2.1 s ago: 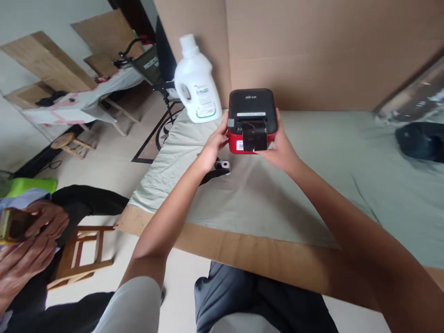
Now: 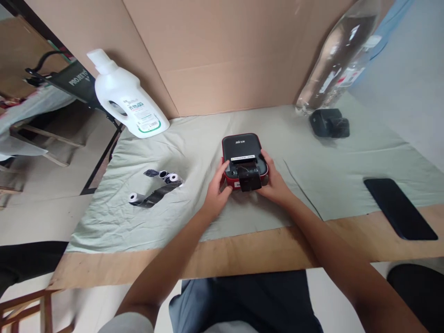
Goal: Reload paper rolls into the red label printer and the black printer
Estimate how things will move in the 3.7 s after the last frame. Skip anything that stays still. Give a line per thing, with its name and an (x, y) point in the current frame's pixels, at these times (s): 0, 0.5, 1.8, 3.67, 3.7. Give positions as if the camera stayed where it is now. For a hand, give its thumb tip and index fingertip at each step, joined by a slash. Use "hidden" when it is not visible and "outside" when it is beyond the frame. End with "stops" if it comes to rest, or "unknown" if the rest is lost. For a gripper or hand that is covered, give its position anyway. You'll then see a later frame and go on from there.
red label printer: (244, 162) (245, 161) (245, 161) (241, 153) (241, 154)
right hand: (247, 185)/(258, 150) (250, 184)/(257, 155) (250, 181)/(264, 144) (157, 129)/(163, 124) (153, 130)/(159, 126)

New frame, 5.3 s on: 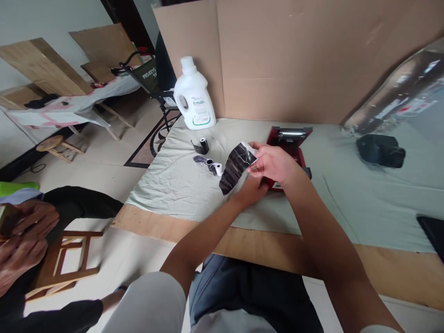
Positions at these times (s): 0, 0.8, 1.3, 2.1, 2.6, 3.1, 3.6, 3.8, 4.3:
paper roll with long black strip: (246, 154) (283, 158) (284, 163) hidden hidden hidden hidden hidden hidden
right hand: (254, 159)/(248, 150) (291, 163)/(281, 162) (290, 157)/(286, 157) (303, 160)/(298, 147) (304, 159)/(297, 147) (310, 159)/(297, 148) (305, 160)/(298, 149) (305, 163)/(300, 150) (303, 163)/(301, 151)

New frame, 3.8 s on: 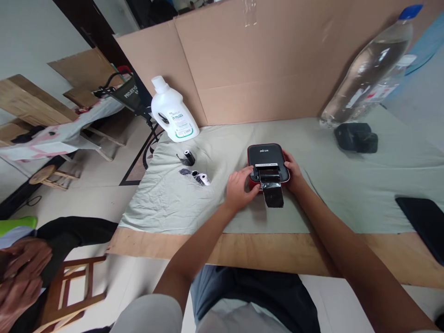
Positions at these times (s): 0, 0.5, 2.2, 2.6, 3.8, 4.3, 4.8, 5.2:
red label printer: (268, 166) (267, 169) (193, 143) (187, 144) stops
small black printer: (356, 138) (356, 138) (356, 138) (356, 138) hidden (349, 144) (302, 153) (264, 160)
black paper roll with white core: (189, 157) (190, 159) (168, 187) stops
left hand: (259, 185)/(255, 171) (195, 160)/(190, 148) unknown
right hand: (282, 162)/(278, 150) (282, 163)/(278, 151) (196, 143)/(199, 133) (186, 144)/(194, 136) unknown

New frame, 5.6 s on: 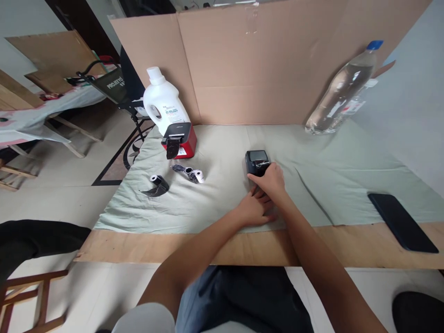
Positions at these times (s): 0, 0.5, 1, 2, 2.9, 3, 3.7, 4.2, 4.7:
black paper roll with white core: hidden hidden hidden hidden (255, 160) (255, 160) (255, 160) (260, 156) (222, 185)
left hand: (277, 217)/(280, 203) (243, 162)/(244, 160) (245, 162)/(245, 164) (244, 162)/(247, 158) (246, 153)/(245, 148) (246, 154)/(245, 149) (246, 151)/(249, 148) (253, 160)/(258, 157) (220, 177)/(221, 173)
right hand: (249, 175)/(265, 168) (269, 169)/(265, 163) (270, 173)/(265, 166) (264, 180)/(263, 162) (263, 179)/(261, 160) (263, 179)/(261, 160) (263, 177)/(260, 161) (266, 172)/(260, 161) (270, 170)/(264, 160)

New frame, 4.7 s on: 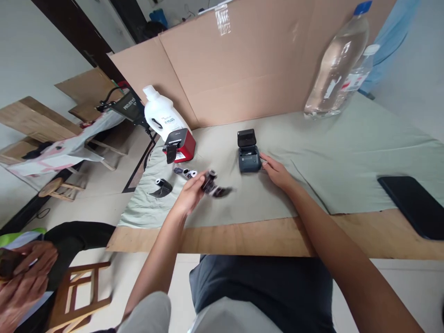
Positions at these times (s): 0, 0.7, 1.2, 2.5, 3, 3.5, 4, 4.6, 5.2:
black paper roll with white core: (163, 186) (163, 186) (158, 183) (245, 151) (248, 147) (248, 150) (249, 154) hidden hidden
black paper roll with white core: (210, 181) (168, 187) (176, 187) stops
left hand: (207, 174)/(211, 170) (177, 186)/(169, 183) (167, 179)/(156, 179) (252, 170)/(243, 161) (251, 173)/(243, 164) (252, 174)/(249, 165) (252, 176)/(253, 175) (253, 177)/(255, 178) (254, 178)/(258, 178)
right hand: (262, 162)/(257, 153) (262, 164)/(257, 156) (261, 164)/(258, 156) (248, 150)/(247, 146) (253, 149)/(250, 146) (253, 150)/(250, 146) (252, 138)/(252, 132) (251, 148)/(246, 143) (250, 155)/(245, 148)

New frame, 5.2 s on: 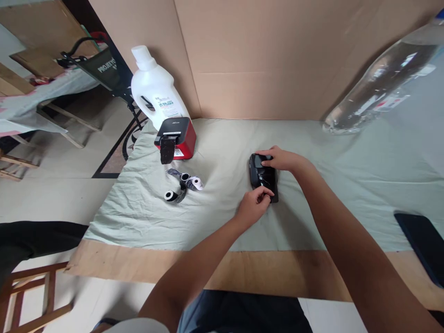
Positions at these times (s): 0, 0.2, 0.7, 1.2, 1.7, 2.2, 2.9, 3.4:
left hand: (268, 198)/(274, 198) (269, 197)/(274, 198) (269, 197)/(275, 197) (269, 196)/(274, 196) (269, 196)/(272, 191) (268, 196)/(272, 191) (268, 196)/(272, 191) (255, 187)/(249, 168)
right hand: (262, 166)/(257, 156) (260, 164)/(256, 154) (262, 167)/(260, 155) (260, 169)/(260, 161) (254, 165)/(260, 160) (257, 167)/(260, 155) (258, 167)/(264, 155) (277, 171)/(271, 164)

